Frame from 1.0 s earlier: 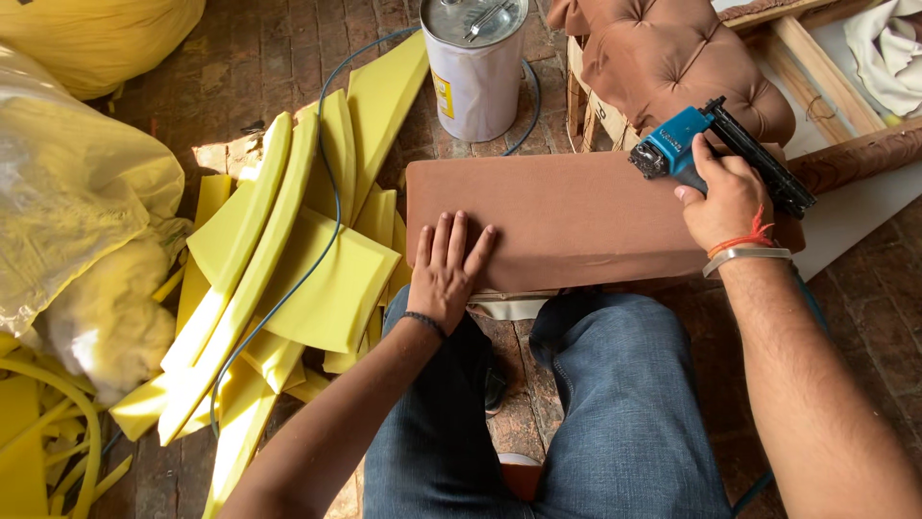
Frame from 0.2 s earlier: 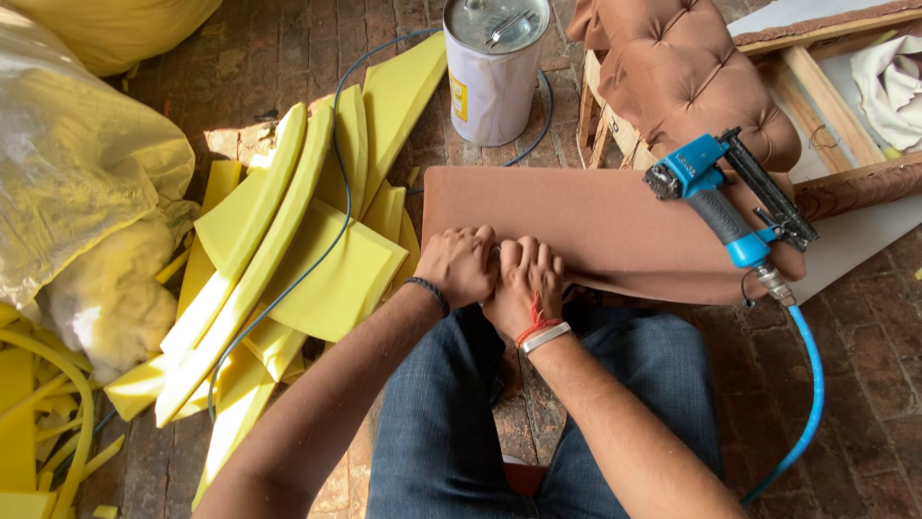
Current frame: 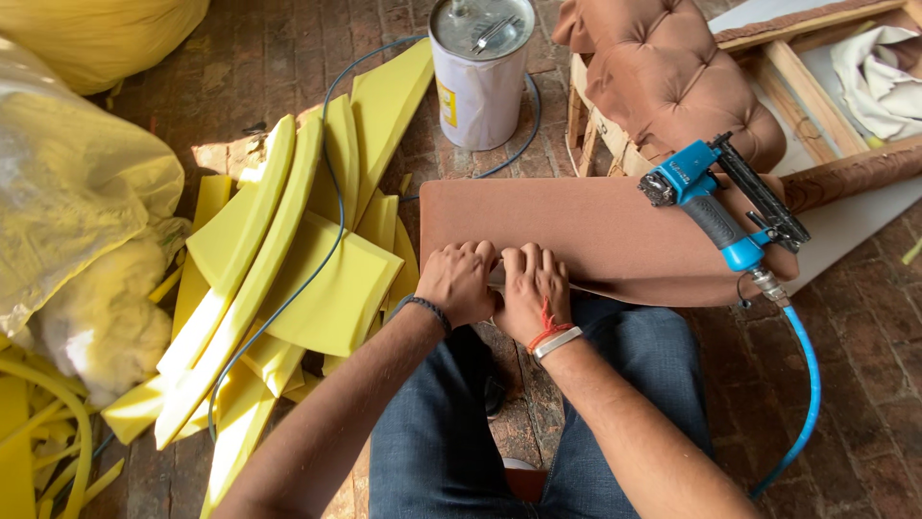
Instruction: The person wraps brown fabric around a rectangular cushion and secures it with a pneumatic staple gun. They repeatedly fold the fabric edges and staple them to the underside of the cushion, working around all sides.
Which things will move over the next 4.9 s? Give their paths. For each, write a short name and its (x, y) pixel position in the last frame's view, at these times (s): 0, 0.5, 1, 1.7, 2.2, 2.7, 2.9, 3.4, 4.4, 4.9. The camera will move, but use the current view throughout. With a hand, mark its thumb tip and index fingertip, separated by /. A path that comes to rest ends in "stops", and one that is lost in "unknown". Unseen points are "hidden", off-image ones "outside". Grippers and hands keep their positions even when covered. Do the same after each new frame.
blue pneumatic staple gun: (709, 199) (707, 155) (664, 56) (659, 50) stops
rectangular cushion wrapped in brown fabric: (605, 238) (583, 228) (574, 212) (602, 219) (604, 218) (601, 220) (598, 216) (601, 214) (593, 210) (570, 206)
left hand: (487, 294)/(479, 266) (501, 273)/(488, 261) (497, 272)/(491, 256) (503, 252)/(497, 252) (503, 293)/(504, 285) (511, 308)/(519, 303) (517, 318)/(524, 316) (468, 316)/(447, 315) (442, 296)/(436, 285) (428, 252)/(425, 254)
right hand: (506, 299)/(508, 260) (692, 198)/(719, 164) (647, 86)/(670, 46) (516, 271)/(515, 246) (534, 295)/(533, 289) (540, 179)/(543, 178) (429, 261)/(414, 226) (428, 266)/(414, 232) (427, 302)/(409, 242) (658, 101)/(699, 36)

